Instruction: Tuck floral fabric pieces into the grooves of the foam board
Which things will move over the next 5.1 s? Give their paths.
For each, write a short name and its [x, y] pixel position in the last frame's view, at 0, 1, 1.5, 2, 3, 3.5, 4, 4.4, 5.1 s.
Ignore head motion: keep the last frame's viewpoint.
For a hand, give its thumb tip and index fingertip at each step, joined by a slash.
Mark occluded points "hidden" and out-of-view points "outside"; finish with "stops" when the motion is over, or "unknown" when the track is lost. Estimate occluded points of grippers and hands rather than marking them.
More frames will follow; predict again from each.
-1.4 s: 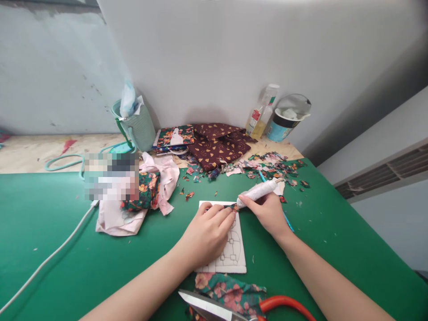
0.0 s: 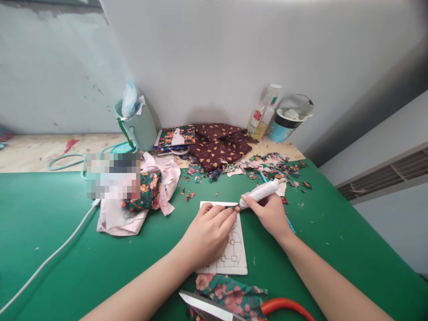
white pen-shaped tucking tool: [259, 193] [262, 192] [266, 191] [261, 193] [264, 193] [268, 191] [268, 191] [270, 191] [252, 194]
white grooved foam board with floral fabric: [223, 238] [223, 238] [223, 238] [223, 238] [223, 238] [223, 238] [223, 240] [242, 222] [241, 210]
left hand: [227, 227]/[239, 216] [227, 228]/[239, 216] [227, 228]/[239, 215] [227, 228]/[239, 216] [227, 227]/[239, 215] [214, 212]/[221, 196] [208, 211]/[215, 204] [212, 221]/[219, 214] [233, 232]/[228, 228]
right hand: [242, 196]/[246, 196] [244, 193]/[251, 195] [247, 191]/[254, 192] [243, 195]/[249, 197] [244, 195]/[253, 197] [248, 190]/[255, 194] [249, 191]/[254, 190] [250, 192]/[255, 189] [238, 198]/[242, 195]

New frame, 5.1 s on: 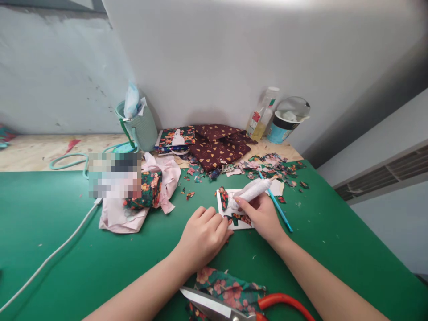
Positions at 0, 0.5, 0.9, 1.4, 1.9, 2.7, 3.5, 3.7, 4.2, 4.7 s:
white pen-shaped tucking tool: [250, 193] [252, 191] [253, 196] [247, 199] [247, 200] [247, 215] [249, 227] stops
white grooved foam board with floral fabric: [239, 209] [237, 207] [233, 203] [233, 203] [233, 203] [234, 225] [233, 229] stops
left hand: [231, 229]/[227, 226] [218, 216]/[225, 212] [222, 218]/[218, 223] [222, 219]/[217, 226] [223, 220]/[220, 226] [217, 255]/[220, 259] [233, 296]/[229, 255] stops
right hand: [237, 196]/[240, 194] [238, 197]/[244, 192] [236, 201]/[239, 201] [231, 208]/[236, 202] [231, 208]/[237, 203] [232, 229]/[235, 216] [232, 242]/[233, 230] [231, 242]/[231, 231] [232, 243]/[230, 237] [231, 242]/[229, 234]

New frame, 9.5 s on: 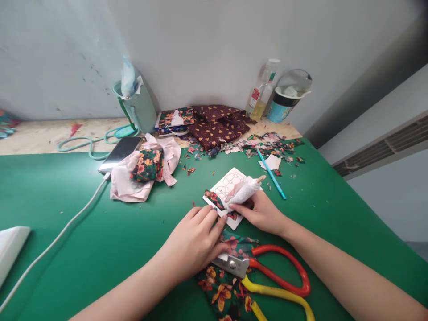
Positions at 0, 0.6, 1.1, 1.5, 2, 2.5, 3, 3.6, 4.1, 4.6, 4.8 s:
white pen-shaped tucking tool: [243, 193] [244, 191] [244, 192] [243, 192] [243, 193] [249, 188] stops
white grooved foam board with floral fabric: [232, 197] [232, 197] [232, 197] [232, 197] [232, 197] [234, 199] [248, 212] stops
left hand: [227, 244]/[227, 217] [227, 245]/[227, 217] [227, 244]/[227, 217] [227, 244]/[226, 217] [229, 246]/[227, 217] [228, 247]/[228, 219] [227, 246]/[224, 220] [229, 251]/[229, 219] [229, 250]/[229, 219] [228, 250]/[228, 220] [229, 255]/[231, 220]
right hand: [229, 206]/[229, 203] [229, 204]/[229, 197] [229, 205]/[230, 199] [229, 206]/[230, 201] [229, 205]/[229, 199] [234, 200]/[237, 192] [234, 199]/[239, 187] [232, 203]/[236, 193] [234, 204]/[235, 197] [233, 202]/[235, 197] [234, 201]/[236, 191]

